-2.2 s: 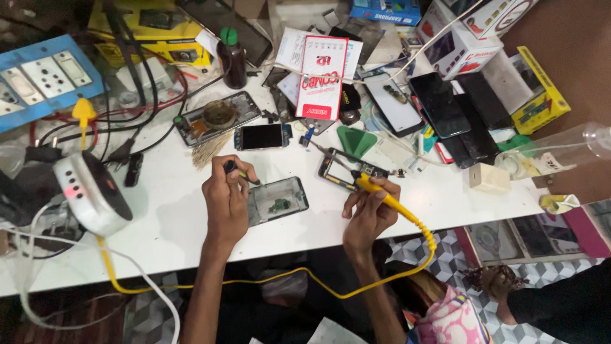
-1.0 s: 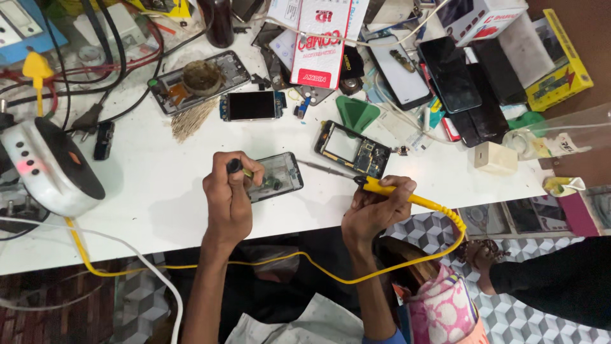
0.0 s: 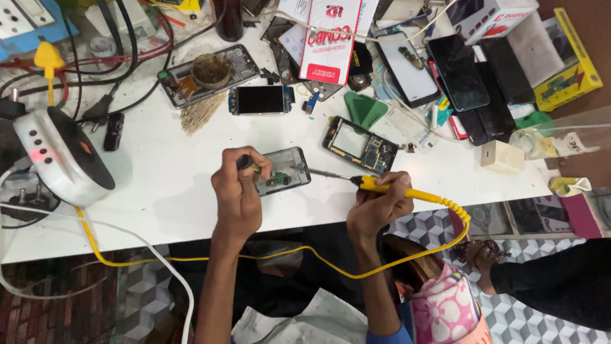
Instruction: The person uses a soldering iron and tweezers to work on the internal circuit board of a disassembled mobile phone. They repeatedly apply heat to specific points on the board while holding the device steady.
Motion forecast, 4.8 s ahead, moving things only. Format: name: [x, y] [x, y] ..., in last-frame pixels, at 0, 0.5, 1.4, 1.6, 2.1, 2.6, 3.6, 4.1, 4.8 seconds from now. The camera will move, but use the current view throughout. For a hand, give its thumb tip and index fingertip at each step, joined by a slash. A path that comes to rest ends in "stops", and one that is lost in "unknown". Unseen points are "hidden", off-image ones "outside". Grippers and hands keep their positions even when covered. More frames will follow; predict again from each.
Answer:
yellow soldering iron: [376, 184] [369, 185] [368, 186] [367, 188] [369, 186] [368, 186] [363, 159] [343, 153] [337, 154]
small black and yellow screwdriver: [249, 164] [253, 163] [254, 166] [255, 169] [258, 169] [254, 169] [260, 177] [258, 177] [248, 174]
left hand: [248, 160]/[258, 160] [252, 160]/[261, 155] [253, 168]/[263, 158] [255, 164]/[263, 158] [255, 168]/[264, 160] [254, 165]/[264, 161] [259, 180]/[268, 170] [255, 177]/[266, 167] [247, 175]/[256, 167]
right hand: [410, 179]/[383, 187] [404, 179]/[376, 187] [403, 179]/[378, 191] [402, 179]/[378, 191] [404, 178]/[378, 189] [403, 179]/[377, 189] [335, 160]/[336, 141] [320, 159]/[322, 164] [321, 153]/[321, 155]

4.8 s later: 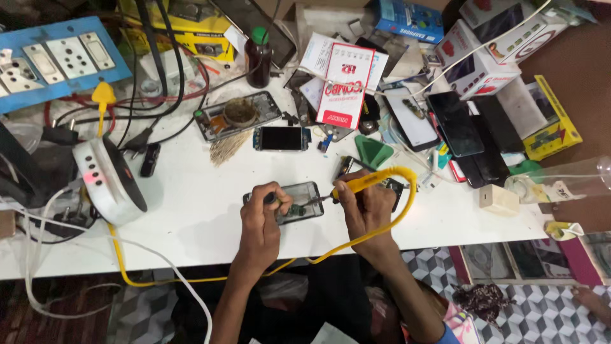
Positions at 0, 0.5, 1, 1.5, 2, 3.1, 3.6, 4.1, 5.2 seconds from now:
yellow soldering iron: [353, 185] [347, 142] [292, 126] [304, 125] [411, 207] [387, 221] [378, 217] [380, 221] [379, 185]
right hand: [340, 184]/[339, 185] [351, 145]/[349, 136] [292, 131]/[289, 121] [308, 126]/[304, 117] [415, 206]/[411, 202] [402, 213]/[387, 218] [393, 209]/[379, 216] [395, 212]/[381, 219] [387, 174]/[383, 180]

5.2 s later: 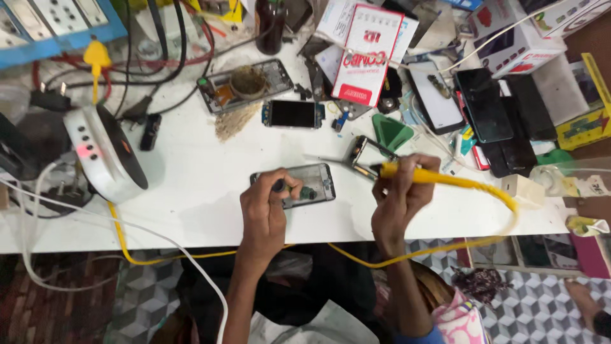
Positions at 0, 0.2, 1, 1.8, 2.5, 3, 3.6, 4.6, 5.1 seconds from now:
yellow soldering iron: [396, 172] [364, 125] [300, 109] [432, 210] [394, 205] stops
right hand: [407, 161]/[401, 167] [365, 123]/[368, 118] [295, 114]/[291, 97] [459, 215]/[437, 210] [422, 198]/[400, 201] [418, 194]/[396, 199] stops

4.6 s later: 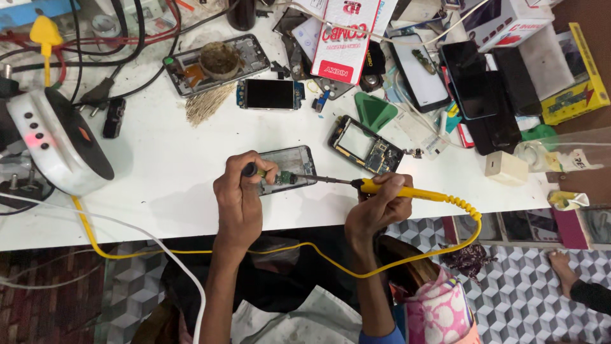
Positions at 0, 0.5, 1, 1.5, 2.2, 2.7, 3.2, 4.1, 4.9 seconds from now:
yellow soldering iron: [376, 187] [376, 188] [380, 193] [373, 171] [314, 88] [273, 81] [332, 81] [384, 180] [378, 181]
left hand: [254, 166]/[260, 160] [254, 168]/[261, 162] [252, 178]/[265, 163] [254, 180]/[265, 167] [257, 172]/[265, 170] stops
right hand: [402, 179]/[381, 183] [401, 181]/[380, 184] [403, 183]/[380, 188] [362, 151]/[352, 167] [316, 95]/[319, 81] [273, 89]/[265, 75] [352, 82]/[339, 74] [413, 171]/[394, 178] [404, 172]/[386, 178]

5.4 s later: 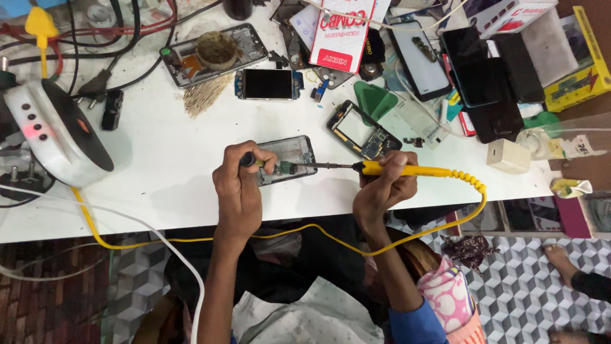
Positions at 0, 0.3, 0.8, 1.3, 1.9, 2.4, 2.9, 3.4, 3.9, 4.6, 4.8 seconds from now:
yellow soldering iron: [376, 168] [374, 168] [374, 166] [374, 167] [373, 166] [366, 150] [348, 135] [348, 143] [342, 135] [365, 88] [308, 57]
right hand: [403, 158]/[385, 163] [402, 156]/[384, 163] [403, 158]/[384, 164] [404, 157]/[386, 164] [402, 153]/[382, 163] [376, 130]/[364, 147] [336, 117]/[337, 136] [329, 125]/[336, 143] [325, 124]/[332, 141] [367, 83]/[366, 81] [307, 59]/[310, 49]

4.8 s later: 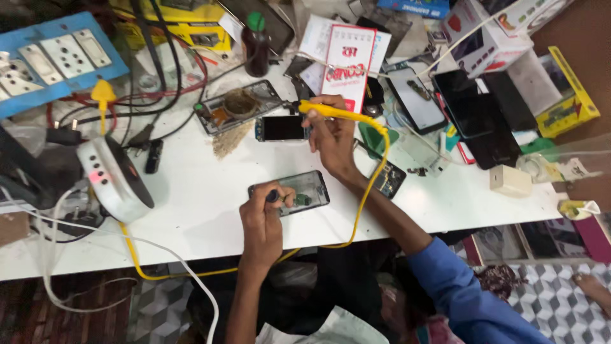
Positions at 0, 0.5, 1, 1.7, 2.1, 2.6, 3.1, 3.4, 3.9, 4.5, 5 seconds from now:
yellow soldering iron: [315, 109] [294, 114] [311, 109] [391, 199] [380, 200] [379, 199] [378, 199] [377, 199] [378, 198] [374, 197] [351, 175]
right hand: [314, 111]/[317, 102] [289, 117]/[286, 107] [315, 112]/[311, 104] [412, 190]/[394, 194] [401, 193]/[386, 196] [401, 192]/[386, 195] [399, 192]/[382, 195] [400, 192]/[381, 195] [399, 190]/[383, 194] [395, 186]/[381, 194] [346, 163]/[343, 177]

